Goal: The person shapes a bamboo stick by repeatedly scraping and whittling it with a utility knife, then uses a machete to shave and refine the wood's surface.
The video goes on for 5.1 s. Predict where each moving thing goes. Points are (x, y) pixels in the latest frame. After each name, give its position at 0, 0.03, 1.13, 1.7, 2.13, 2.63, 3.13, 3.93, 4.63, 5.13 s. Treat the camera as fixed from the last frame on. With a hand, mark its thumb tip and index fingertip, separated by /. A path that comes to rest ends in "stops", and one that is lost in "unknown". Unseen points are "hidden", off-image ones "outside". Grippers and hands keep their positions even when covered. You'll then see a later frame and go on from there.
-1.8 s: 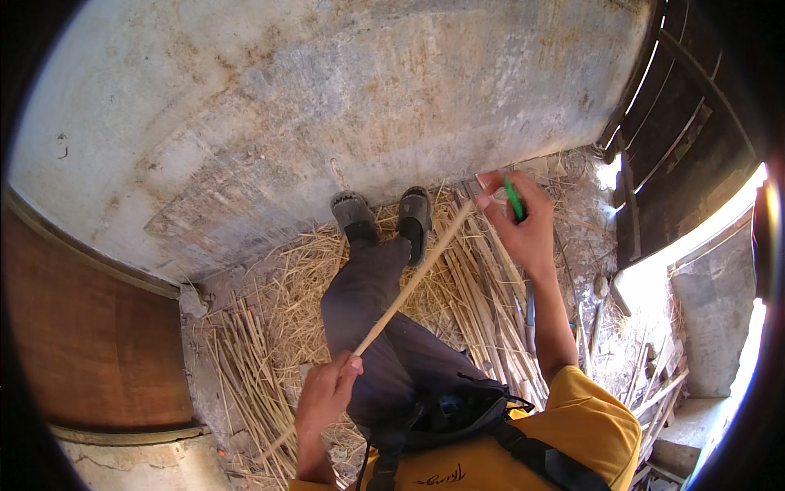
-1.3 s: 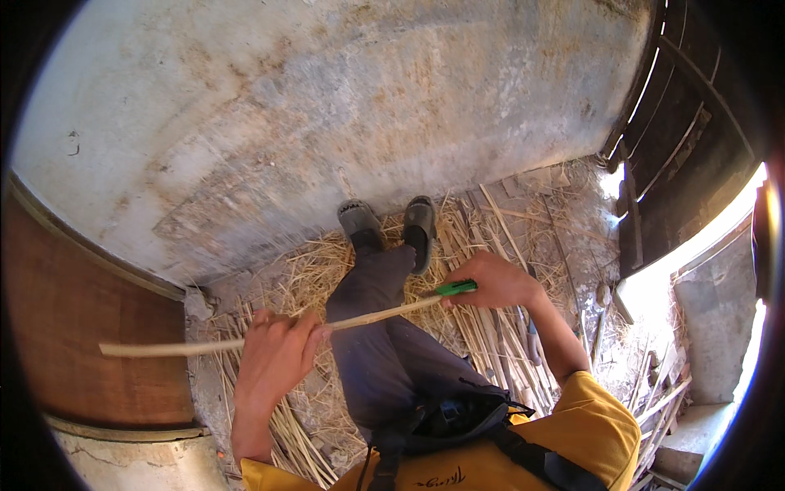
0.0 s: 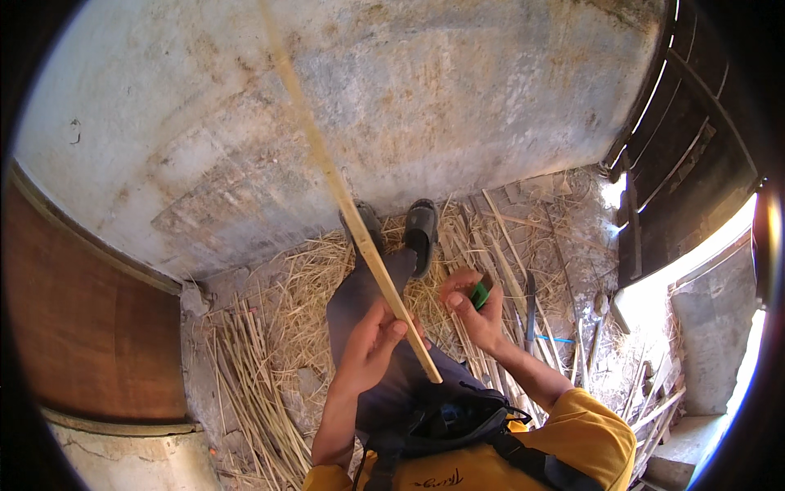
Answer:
long flat bamboo stick: (345, 203) (351, 199) (398, 194) (415, 195) (422, 195) (414, 196) (400, 196) (421, 191) (428, 194) (447, 201)
green utility knife: (478, 295) (482, 288) (424, 314) (418, 320) (424, 303) (423, 287) (412, 276) (445, 236) (439, 271) (442, 277)
left hand: (404, 323)/(412, 313) (403, 325)/(413, 316) (404, 348)/(394, 352) (407, 353)/(396, 356) (400, 355)/(388, 360) (396, 362)/(385, 366) (387, 368)/(377, 373) (371, 378)/(363, 367) (379, 328)/(373, 325) (398, 335)/(391, 330)
right hand: (444, 294)/(436, 280) (443, 290)/(436, 270) (421, 328)/(420, 302) (418, 333)/(419, 307) (420, 320)/(423, 293) (420, 300)/(424, 278) (410, 291)/(413, 268) (430, 248)/(436, 228) (422, 287)/(425, 266) (428, 289)/(433, 265)

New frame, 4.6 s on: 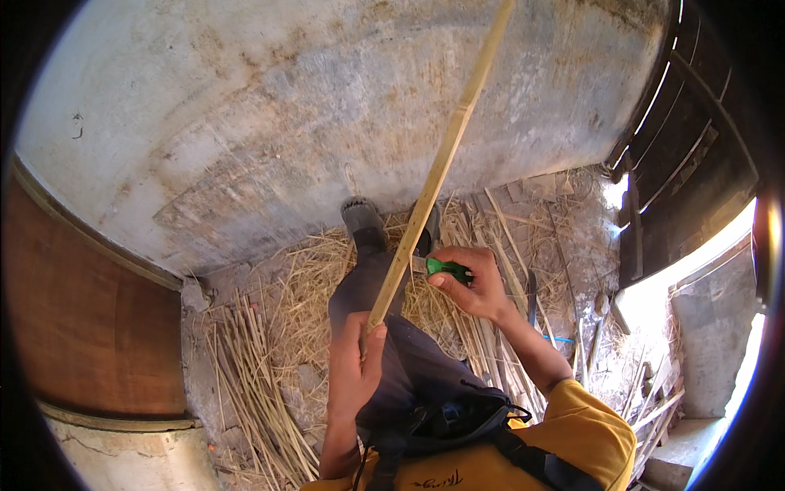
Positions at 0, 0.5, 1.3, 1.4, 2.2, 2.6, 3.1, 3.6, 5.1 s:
long flat bamboo stick: (432, 190) (451, 198) (428, 239) (425, 242) (453, 268) (415, 233) (386, 231) (348, 230) (346, 258)
green utility knife: (442, 268) (445, 274) (465, 213) (463, 208) (484, 248) (466, 304) (495, 355) stops
machete: (532, 303) (532, 303) (532, 303) (532, 303) (532, 303) (532, 303) (532, 311) (532, 317) (354, 239)
left hand: (381, 324)/(376, 321) (400, 331)/(393, 326) (395, 358)/(391, 355) (392, 360)/(387, 358) (401, 366)/(396, 365) (382, 335)/(378, 337) (367, 334)/(363, 334) (345, 328)/(346, 328) (353, 306)/(357, 311)
right hand: (425, 284)/(428, 262) (430, 285)/(436, 262) (453, 219)/(459, 205) (450, 213)/(457, 200) (470, 249)/(476, 236) (459, 307)/(459, 295) (517, 348)/(535, 340) (518, 361)/(533, 355) (472, 301)/(479, 278)

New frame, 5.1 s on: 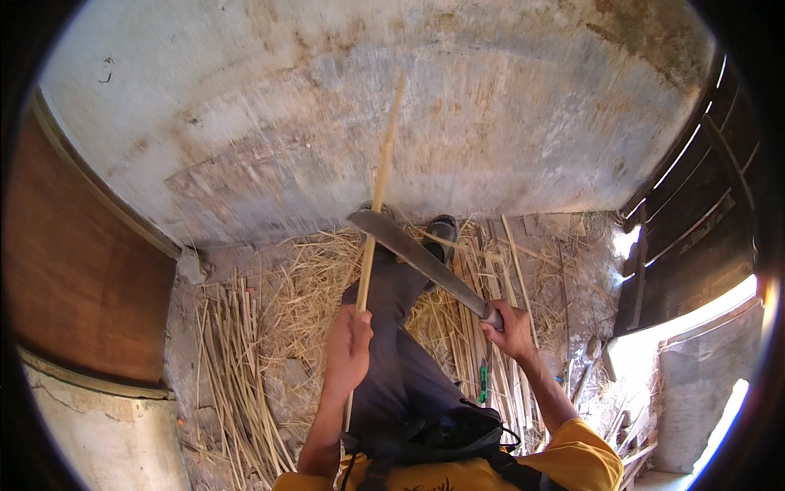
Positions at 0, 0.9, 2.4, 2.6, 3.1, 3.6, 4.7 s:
long flat bamboo stick: (367, 264) (413, 273) (422, 274) (443, 285) (475, 300) (458, 270) (448, 274)
machete: (423, 260) (448, 178) (513, 157) (547, 169) (610, 187) (602, 174) (424, 277)
left hand: (366, 314)/(367, 319) (363, 377)/(354, 374) (351, 386)/(344, 386) (360, 389)/(358, 393) (371, 379)/(375, 365) (414, 339)/(417, 355) (413, 342)/(401, 348)
right hand: (478, 327)/(489, 306) (474, 249)/(494, 241) (514, 238)/(510, 246) (501, 254)/(488, 262) (502, 257)/(491, 263) (495, 267)/(491, 273) (464, 313)/(466, 291)

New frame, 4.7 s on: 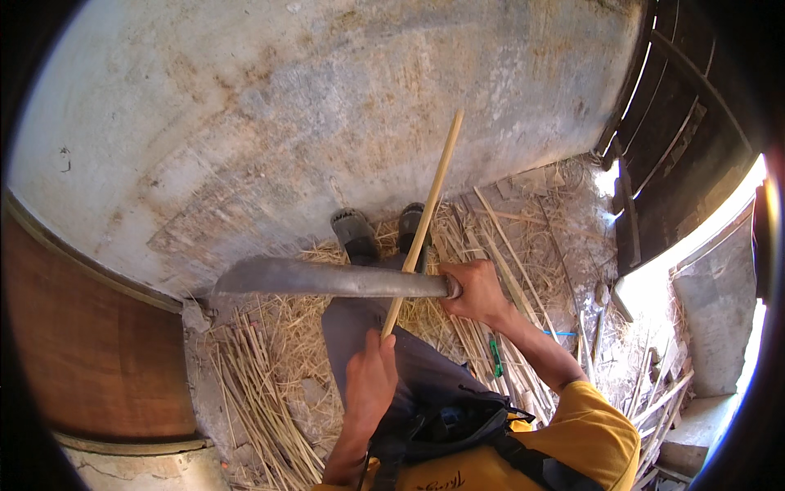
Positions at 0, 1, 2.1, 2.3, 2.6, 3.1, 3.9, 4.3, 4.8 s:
long flat bamboo stick: (410, 264) (387, 307) (438, 249) (449, 236) (394, 240) (389, 214) (395, 235) (397, 242) (396, 247)
machete: (337, 281) (414, 158) (511, 127) (532, 119) (442, 207) (313, 328) (315, 296) (327, 241) (347, 183)
left hand: (391, 338)/(384, 346) (371, 351)/(384, 366) (399, 396)/(397, 366) (405, 395)/(409, 391) (379, 367)/(386, 378) (380, 343)/(382, 346) (374, 363)/(368, 371) (369, 374)/(361, 381) (356, 380)/(348, 388)
right hand: (441, 297)/(437, 275) (461, 242)/(470, 236) (453, 215)/(455, 222) (465, 195)/(465, 199) (462, 233)/(462, 237) (399, 332)/(419, 303) (405, 290)/(418, 272) (415, 248)/(428, 237) (420, 225)/(437, 219)

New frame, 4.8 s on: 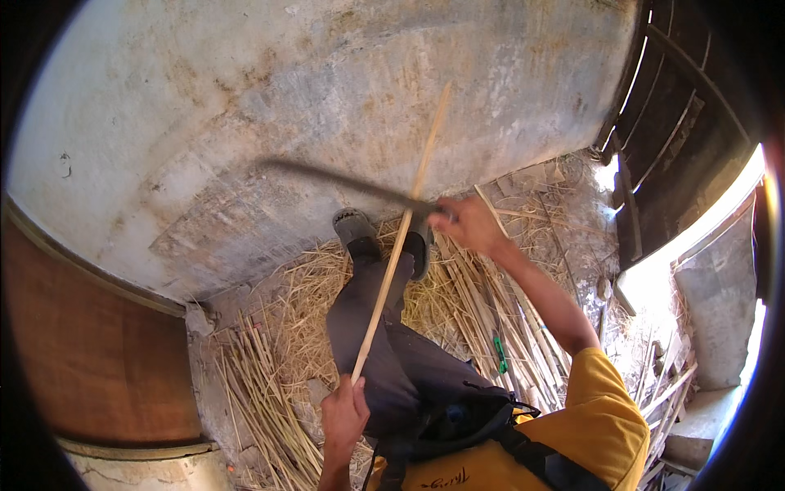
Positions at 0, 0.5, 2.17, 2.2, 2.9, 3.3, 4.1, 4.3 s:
long flat bamboo stick: (399, 245) (383, 267) (358, 219) stops
machete: (350, 183) (427, 103) (303, 286) (305, 305) (291, 305) (290, 305) (280, 308) (290, 341)
left hand: (362, 379)/(354, 387) (341, 401)/(335, 400) (402, 365)/(375, 376) (402, 364)/(375, 376) (390, 357)/(372, 372) (384, 356)/(372, 373) stops
right hand: (422, 223)/(439, 216) (469, 162)/(479, 176) (400, 293)/(403, 280) (402, 301)/(403, 286) (389, 294)/(385, 276) (391, 295)/(381, 275) (383, 305)/(374, 289) (385, 310)/(378, 297)

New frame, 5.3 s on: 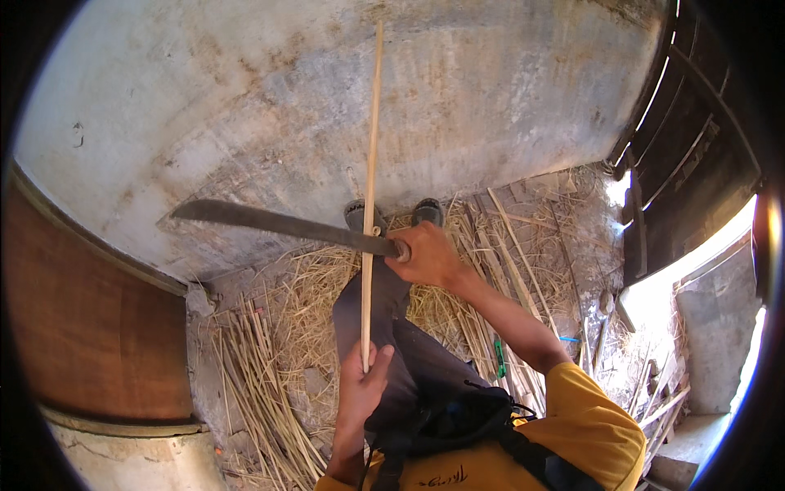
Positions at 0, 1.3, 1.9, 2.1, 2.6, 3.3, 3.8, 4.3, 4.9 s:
long flat bamboo stick: (369, 206) (371, 204) (369, 197) (371, 201) (365, 200) (366, 199) (367, 196) (363, 194) (385, 197)
machete: (292, 226) (297, 170) (287, 201) (327, 83) (298, 147) (285, 170) (299, 151) (335, 68) (455, 77)
left hand: (390, 348)/(372, 361) (386, 344)/(371, 358) (387, 345)/(369, 359) (390, 346)/(372, 360) (376, 344)/(363, 360) (381, 343)/(365, 358) (382, 344)/(364, 356) (373, 344)/(358, 359) (363, 384)/(347, 390)
right hand: (389, 266)/(387, 253) (389, 220)/(389, 211) (386, 211)/(386, 203) (389, 162)/(393, 158) (387, 194)/(389, 190) (384, 200)/(384, 196) (392, 171)/(391, 170) (383, 133)/(386, 130) (400, 174)/(398, 178)

